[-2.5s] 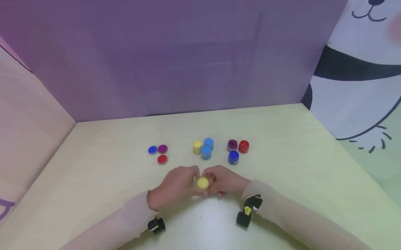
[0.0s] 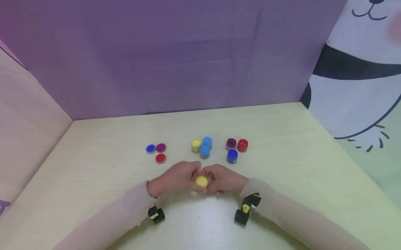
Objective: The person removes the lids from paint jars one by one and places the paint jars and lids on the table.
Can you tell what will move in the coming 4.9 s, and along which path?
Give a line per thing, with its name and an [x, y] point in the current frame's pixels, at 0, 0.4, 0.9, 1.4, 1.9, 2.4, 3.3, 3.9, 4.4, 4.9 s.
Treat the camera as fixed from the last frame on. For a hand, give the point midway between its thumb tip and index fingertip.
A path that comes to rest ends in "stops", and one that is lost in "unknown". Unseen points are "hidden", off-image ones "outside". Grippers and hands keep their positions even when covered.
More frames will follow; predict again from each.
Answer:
yellow paint jar: [202, 186] [202, 186] [201, 188] [202, 188] [202, 187] [201, 188] [204, 184] [208, 179] [226, 170] [241, 167]
yellow jar lid: [202, 181] [202, 181] [201, 182] [202, 182] [202, 181] [201, 182] [196, 178] [182, 171] [164, 166] [151, 161]
left hand: [203, 185] [206, 184] [206, 184] [203, 185] [204, 185] [204, 183] [200, 180] [186, 173] [167, 168] [155, 162]
right hand: [202, 187] [202, 187] [201, 188] [202, 188] [202, 187] [201, 188] [203, 187] [207, 183] [224, 174] [239, 171]

